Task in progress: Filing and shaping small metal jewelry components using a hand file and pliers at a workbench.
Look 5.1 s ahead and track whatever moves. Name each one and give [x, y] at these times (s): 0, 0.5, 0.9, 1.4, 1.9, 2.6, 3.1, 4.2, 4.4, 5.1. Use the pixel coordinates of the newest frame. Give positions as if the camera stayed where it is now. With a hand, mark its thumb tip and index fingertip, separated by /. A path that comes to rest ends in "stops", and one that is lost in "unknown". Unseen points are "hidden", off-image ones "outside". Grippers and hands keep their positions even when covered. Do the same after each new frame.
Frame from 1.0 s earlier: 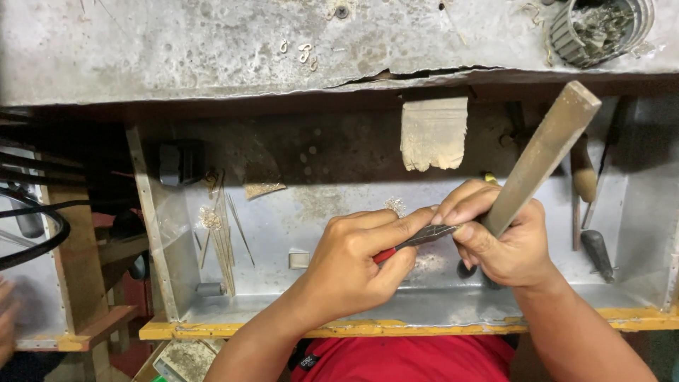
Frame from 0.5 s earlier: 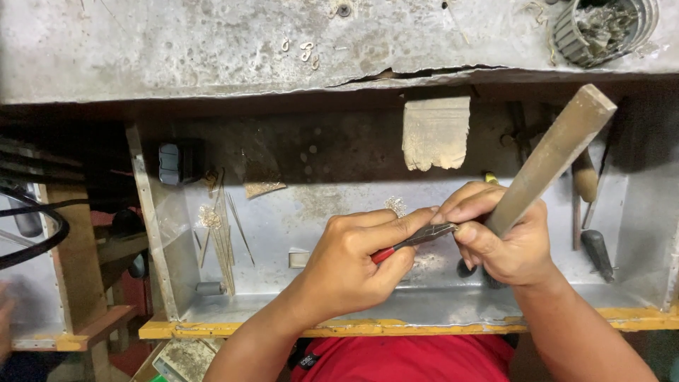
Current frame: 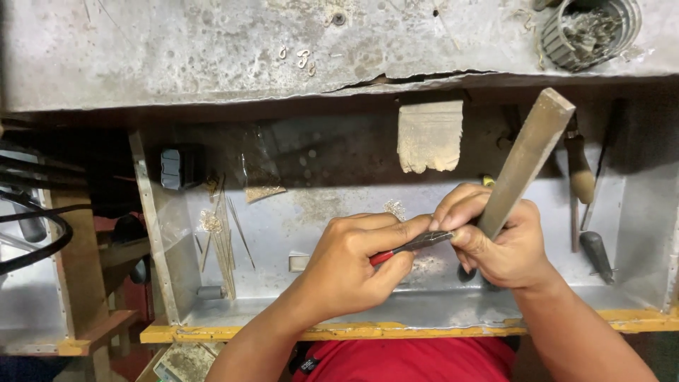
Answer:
long flat hand file: [518, 175] [506, 174] [501, 209] [494, 229] [482, 238] [467, 205] [500, 240] [509, 196] [501, 245] [499, 238]
red-handled pliers: [414, 244] [407, 222] [405, 190] [407, 189] [409, 190] stops
tiny metal jewelry piece: [453, 233] [443, 210] [439, 173] [440, 175] hidden hidden hidden [446, 175] stops
left hand: [404, 247]/[431, 222] [419, 234]/[397, 226] [413, 207]/[380, 190] [417, 209]/[375, 197] [418, 206]/[375, 196] [426, 207]/[371, 208] stops
right hand: [455, 233]/[446, 225] [467, 225]/[463, 172] [502, 273]/[511, 214] [503, 278]/[512, 238] [495, 273]/[495, 239] [490, 253]/[483, 214] [522, 280]/[521, 243] [531, 257]/[527, 207] [521, 287]/[519, 242] [523, 285]/[520, 241]

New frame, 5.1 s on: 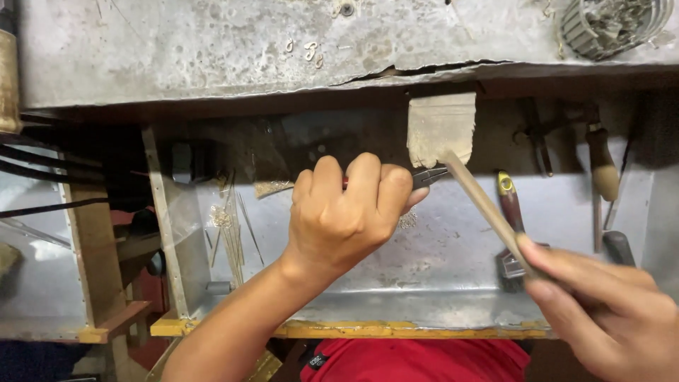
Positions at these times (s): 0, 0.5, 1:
long flat hand file: [509, 236] [512, 237] [476, 174]
right hand: [534, 285]/[532, 238] [541, 287]/[524, 234] [499, 234]/[503, 188]

